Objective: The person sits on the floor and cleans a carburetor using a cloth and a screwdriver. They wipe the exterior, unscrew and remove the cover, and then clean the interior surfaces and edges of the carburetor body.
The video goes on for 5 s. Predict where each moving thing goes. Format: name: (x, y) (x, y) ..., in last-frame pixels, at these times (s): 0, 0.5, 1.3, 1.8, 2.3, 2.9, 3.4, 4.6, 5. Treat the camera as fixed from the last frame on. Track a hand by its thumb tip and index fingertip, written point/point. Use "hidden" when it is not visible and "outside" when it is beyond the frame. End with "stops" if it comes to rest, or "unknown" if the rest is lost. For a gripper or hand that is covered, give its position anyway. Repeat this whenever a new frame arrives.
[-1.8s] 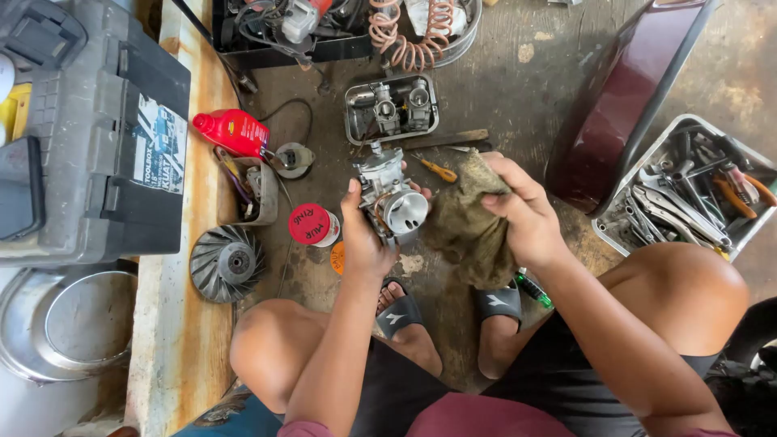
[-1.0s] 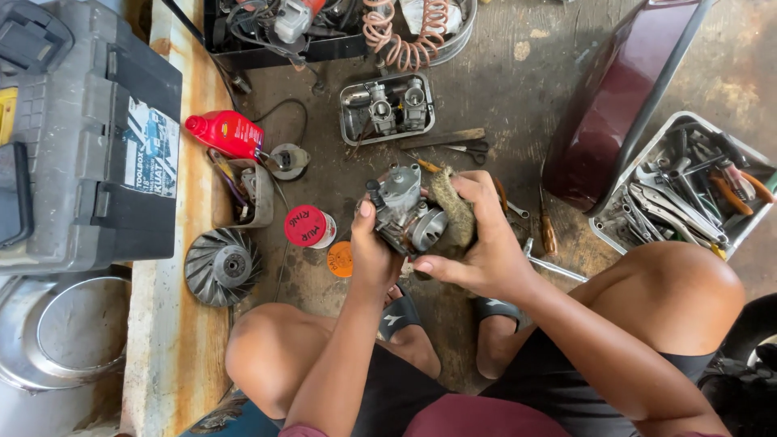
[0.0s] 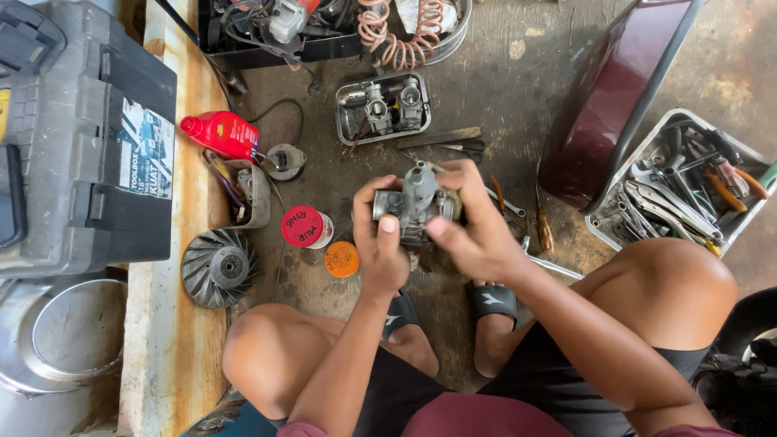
silver metal carburetor: (414, 206) (396, 192) (411, 203) (411, 204) (417, 211) (418, 210) (419, 206) (428, 205) (470, 186)
dirty olive-green cloth: (448, 211) (465, 208) (462, 211) (464, 206) (481, 205) (476, 200) (477, 210) (432, 254) (432, 254)
left hand: (386, 218)/(390, 180) (402, 214)/(377, 190) (437, 223)/(396, 181) (434, 222)/(400, 184) (444, 229)/(403, 189) (445, 226)/(407, 190) (444, 215)/(405, 185) (418, 200)/(407, 187) (444, 199)/(444, 174)
right hand: (431, 217)/(428, 186) (435, 213)/(441, 190) (444, 196)/(450, 198) (443, 200)/(455, 199) (495, 176)/(492, 162) (459, 214)/(459, 199) (461, 195)/(450, 194) (458, 181)/(443, 182) (456, 223)/(480, 173)

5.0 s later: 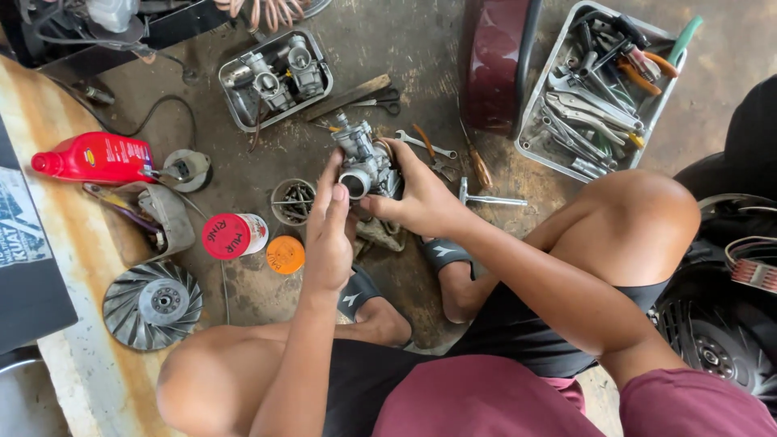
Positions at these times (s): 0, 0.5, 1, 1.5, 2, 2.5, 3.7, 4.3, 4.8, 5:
silver metal carburetor: (365, 161) (395, 131) (368, 135) (347, 163) (351, 165) (352, 161) (339, 161) stops
left hand: (335, 189)/(333, 155) (204, 187)/(247, 173) (120, 225)/(185, 178) (258, 218)/(250, 209) (273, 211)/(276, 216) (296, 204)/(294, 207) (309, 223)/(301, 218) (298, 222)/(294, 220) (294, 205)/(291, 203) (296, 204)/(293, 206)
right hand: (362, 207)/(375, 141) (384, 171)/(398, 115) (357, 161)/(382, 123) (347, 182)/(365, 150) (351, 184)/(367, 156) (347, 183)/(366, 156) (333, 186)/(353, 152) (338, 187)/(358, 151) (335, 189)/(356, 155) (332, 189)/(352, 155)

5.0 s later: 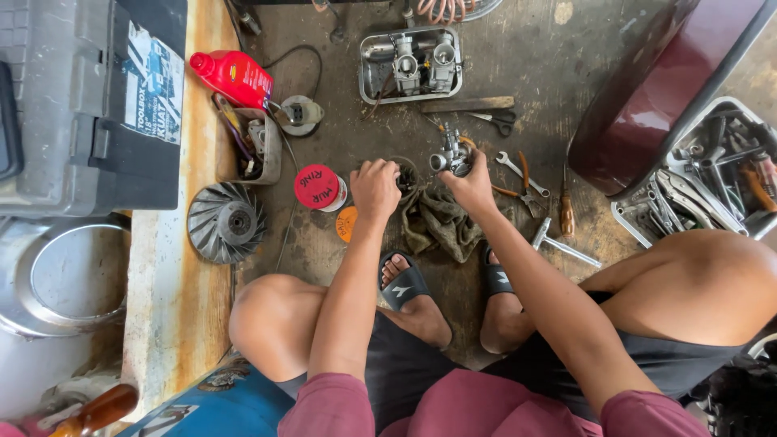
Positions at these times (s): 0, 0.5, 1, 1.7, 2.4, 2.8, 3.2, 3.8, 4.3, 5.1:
silver metal carburetor: (452, 154) (449, 143) (443, 141) (435, 177) (448, 159) (430, 174) (442, 184) (438, 189) (439, 188) (451, 150)
left hand: (397, 174)/(394, 174) (386, 193)/(388, 184) (407, 133)/(423, 121) (417, 154)/(418, 125) (376, 147)/(410, 151) (369, 170)/(423, 152) (381, 195)/(430, 167) (377, 184)/(428, 172) (381, 176)/(420, 173) (416, 136)/(434, 158)
right hand: (437, 173)/(465, 151) (434, 165)/(463, 139) (444, 174)/(458, 126) (443, 222)/(442, 158) (455, 172)/(461, 159) (450, 180)/(469, 155) (454, 184)/(480, 155) (450, 190)/(468, 166) (449, 186)/(469, 162) (438, 181)/(475, 120)

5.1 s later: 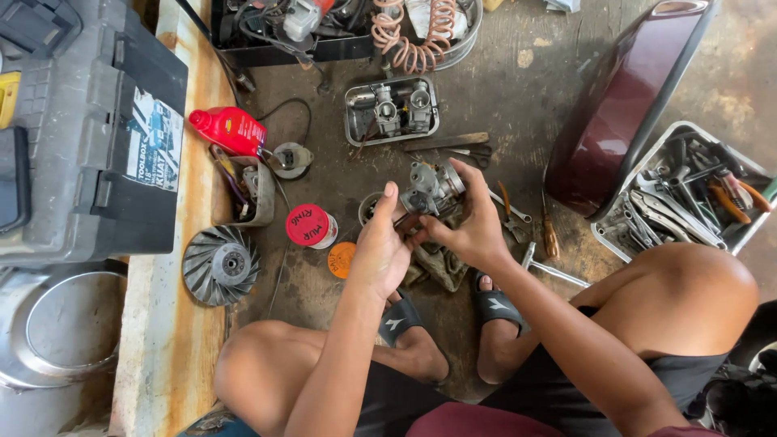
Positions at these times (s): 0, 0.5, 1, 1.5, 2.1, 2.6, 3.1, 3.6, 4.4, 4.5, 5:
silver metal carburetor: (431, 191) (424, 195) (400, 198) (340, 194) (417, 196) (426, 202) (420, 204) (415, 202) (357, 197) stops
dirty olive-green cloth: (439, 262) (439, 262) (439, 262) (439, 262) (520, 195) (495, 183) stops
green-handled screwdriver: hidden hidden hidden (525, 285) (525, 285) (525, 285) hidden hidden (468, 181) (461, 193) (422, 228)
left hand: (395, 180)/(415, 198) (382, 179)/(408, 204) (395, 183)/(391, 179) (303, 170)/(325, 167) (392, 165)/(407, 171) (399, 169)/(418, 178) (393, 171)/(439, 181) (383, 174)/(416, 180) (315, 169)/(348, 171) (314, 166)/(346, 168) (322, 173)/(341, 165)
right hand: (422, 219)/(452, 161) (416, 227)/(444, 158) (427, 204)/(433, 171) (414, 266)/(426, 224) (541, 192)/(530, 187) (518, 247)/(520, 242) (520, 278)/(522, 262) (521, 222)/(523, 214) (499, 219)/(460, 186) (474, 224)/(453, 202) (447, 253)/(430, 229)

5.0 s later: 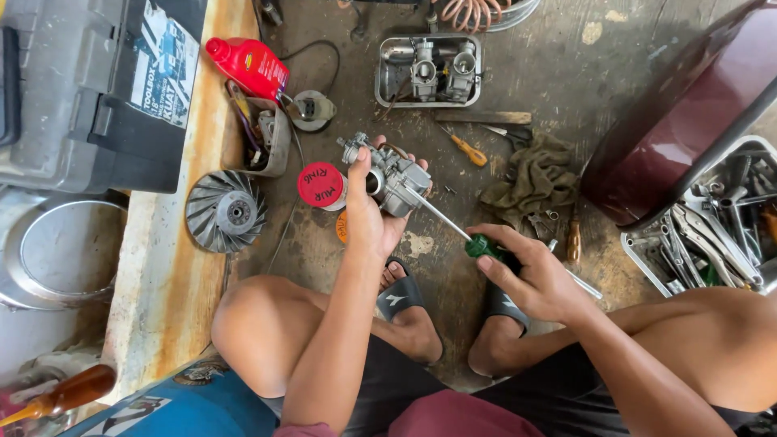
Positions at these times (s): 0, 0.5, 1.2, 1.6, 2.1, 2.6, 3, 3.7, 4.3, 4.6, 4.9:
silver metal carburetor: (391, 177) (390, 182) (399, 180) (376, 170) (362, 172) (374, 169) (381, 172) (369, 151) (367, 150) (371, 152) (373, 155)
green-handled screwdriver: (469, 238) (465, 238) (461, 242) (429, 243) (412, 247) (428, 240) (426, 229) (405, 186) (405, 188) (410, 193) (409, 202)
left hand: (360, 149)/(380, 141) (362, 153)/(383, 149) (377, 156)/(390, 153) (372, 156)/(359, 150) (367, 157)/(348, 155) (347, 152)/(356, 149) (371, 158)/(358, 150) (354, 138)/(341, 145) (352, 138)/(342, 139) (356, 142)/(347, 137) (360, 144)/(353, 138)
right hand: (485, 263)/(469, 232) (486, 260)/(469, 232) (497, 253)/(477, 230) (461, 251)/(441, 230) (446, 257)/(424, 231) (451, 248)/(442, 224) (454, 234)/(445, 229) (435, 202)/(433, 201) (433, 199)/(431, 205) (435, 205)/(437, 204) (437, 205)/(433, 211)

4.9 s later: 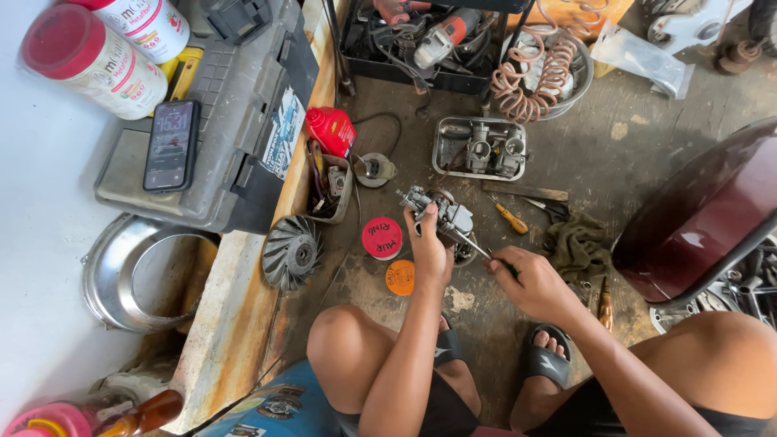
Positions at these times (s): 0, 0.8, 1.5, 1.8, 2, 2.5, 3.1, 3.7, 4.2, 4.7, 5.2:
silver metal carburetor: (438, 212) (449, 222) (444, 225) (451, 226) (454, 228) stops
green-handled screwdriver: (490, 257) (502, 280) (506, 281) (506, 284) (505, 290) (507, 289) (508, 290) (513, 292) stops
left hand: (431, 203)/(420, 196) (424, 213)/(429, 206) (418, 222)/(427, 208) (427, 215)/(431, 206) (432, 215)/(436, 210) (436, 215)/(438, 211) stops
right hand: (497, 261)/(490, 266) (505, 287)/(498, 288) (508, 285)/(500, 282) (504, 284)/(494, 288) (504, 285)/(494, 290) (500, 290)/(500, 289) (500, 286)/(502, 291) (499, 294)/(508, 293) (499, 292)/(501, 290) (498, 296)/(509, 293) (504, 290)/(505, 283)

